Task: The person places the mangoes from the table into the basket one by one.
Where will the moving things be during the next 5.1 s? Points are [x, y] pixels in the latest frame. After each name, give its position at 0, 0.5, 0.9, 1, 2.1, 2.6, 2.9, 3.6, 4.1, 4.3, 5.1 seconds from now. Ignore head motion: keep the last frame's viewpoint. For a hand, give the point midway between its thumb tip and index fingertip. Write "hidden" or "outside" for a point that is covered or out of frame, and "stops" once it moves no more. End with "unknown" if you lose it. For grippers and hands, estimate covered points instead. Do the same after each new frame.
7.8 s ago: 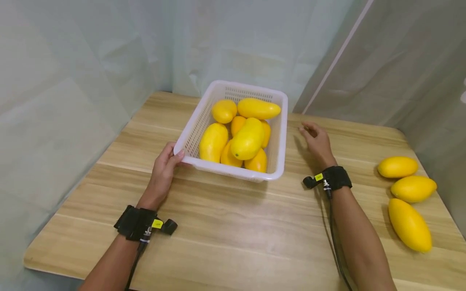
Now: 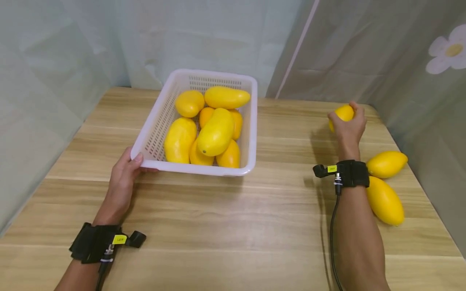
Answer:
small yellow mango: hidden [334, 114] [324, 113] [324, 113] [323, 112] [320, 112] [317, 111] [313, 109] [310, 107] [309, 105] [302, 100]

